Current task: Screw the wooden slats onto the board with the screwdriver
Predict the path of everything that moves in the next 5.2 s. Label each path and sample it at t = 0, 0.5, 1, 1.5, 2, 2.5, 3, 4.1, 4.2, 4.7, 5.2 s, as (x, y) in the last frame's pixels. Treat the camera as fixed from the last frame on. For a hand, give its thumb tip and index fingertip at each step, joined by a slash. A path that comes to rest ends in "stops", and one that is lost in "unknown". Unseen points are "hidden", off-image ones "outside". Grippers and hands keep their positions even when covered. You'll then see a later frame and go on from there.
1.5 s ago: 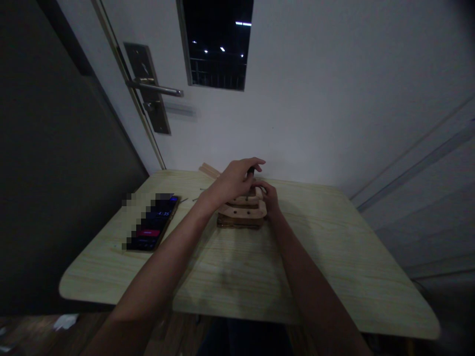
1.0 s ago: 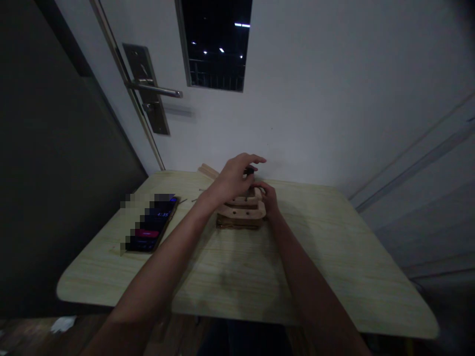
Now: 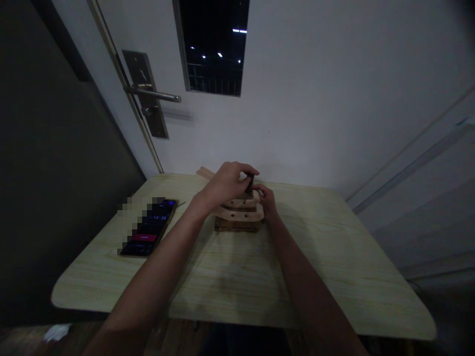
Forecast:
left hand: (248, 178)/(260, 175) (255, 181)/(259, 179) (258, 183)/(260, 175) (251, 180)/(259, 175) (250, 179)/(263, 170) (253, 177)/(258, 175) (255, 181)/(257, 179) (248, 179)/(260, 174) (247, 178)/(260, 173) (256, 182)/(253, 177) (255, 181)/(262, 177)

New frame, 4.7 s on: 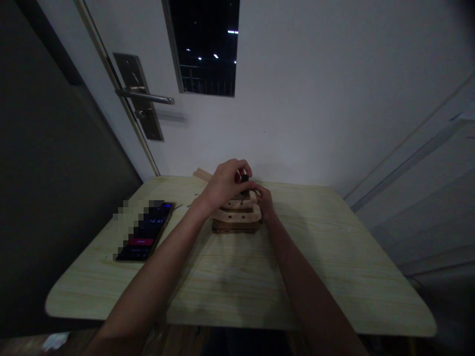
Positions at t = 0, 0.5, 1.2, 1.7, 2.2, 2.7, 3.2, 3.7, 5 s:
left hand: (252, 182)/(249, 178) (252, 182)/(258, 177) (256, 182)/(257, 183) (245, 180)/(253, 168) (249, 181)/(251, 181) (252, 180)/(261, 174) (243, 181)/(261, 171) (251, 180)/(256, 179) (249, 181)/(256, 173)

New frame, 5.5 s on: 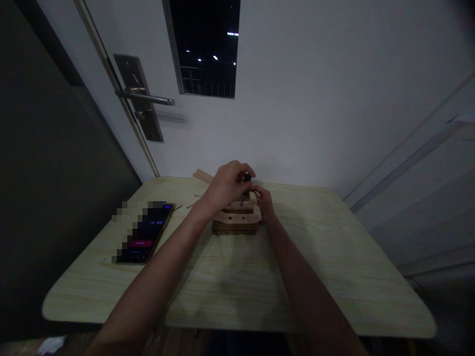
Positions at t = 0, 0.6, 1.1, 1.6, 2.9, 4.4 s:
left hand: (250, 183)/(254, 177) (255, 184)/(254, 180) (247, 182)/(255, 176) (251, 183)/(254, 181) (247, 181)/(256, 176) (241, 178)/(251, 177)

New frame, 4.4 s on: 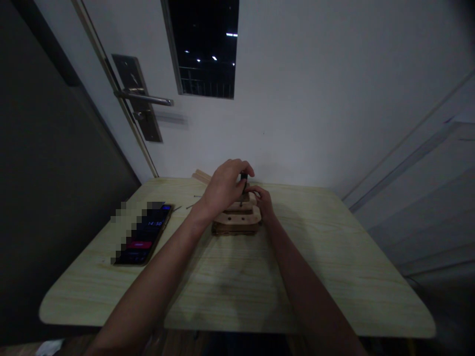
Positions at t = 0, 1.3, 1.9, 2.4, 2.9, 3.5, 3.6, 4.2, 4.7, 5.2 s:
left hand: (241, 179)/(251, 177) (250, 179)/(252, 176) (242, 177)/(251, 171) (246, 181)/(254, 176) (251, 183)/(254, 178) (246, 182)/(253, 176) (248, 181)/(252, 175) (249, 183)/(253, 177) (247, 180)/(255, 176) (241, 179)/(252, 173)

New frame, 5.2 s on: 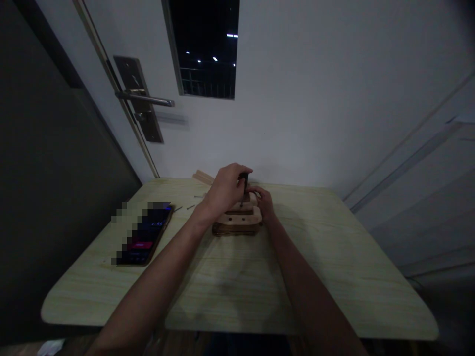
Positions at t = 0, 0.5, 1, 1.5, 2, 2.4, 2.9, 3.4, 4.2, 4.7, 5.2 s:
left hand: (242, 179)/(252, 173) (244, 179)/(255, 177) (243, 186)/(258, 174) (244, 183)/(258, 180) (249, 182)/(254, 178) (245, 183)/(257, 174) (247, 182)/(255, 183) (243, 186)/(253, 185) (253, 184)/(259, 179) (253, 183)/(257, 177) (243, 183)/(255, 173)

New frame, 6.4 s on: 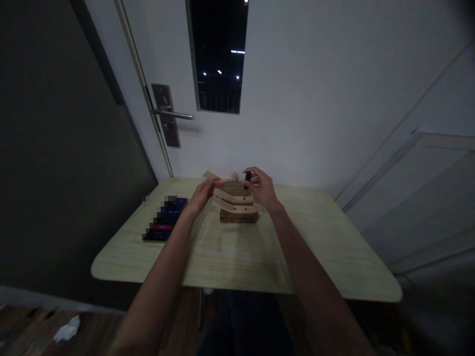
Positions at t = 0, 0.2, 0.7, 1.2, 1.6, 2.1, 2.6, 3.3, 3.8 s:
black-handled screwdriver: (248, 179) (247, 179) (278, 168) (264, 190) (262, 190) (270, 193) (272, 194) (278, 192) (273, 192)
left hand: (214, 177)/(220, 179) (218, 183)/(223, 182) (216, 189)/(221, 186) (217, 189)/(220, 186) (217, 189)/(222, 190) (224, 209)/(226, 196) (226, 210)/(218, 191) (218, 200)/(218, 197) (209, 204)/(212, 197)
right hand: (241, 180)/(242, 174) (239, 183)/(244, 177) (271, 165)/(271, 161) (257, 189)/(257, 190) (256, 190)/(255, 191) (265, 190)/(264, 192) (269, 191)/(268, 193) (273, 187)/(272, 190) (270, 187)/(270, 190)

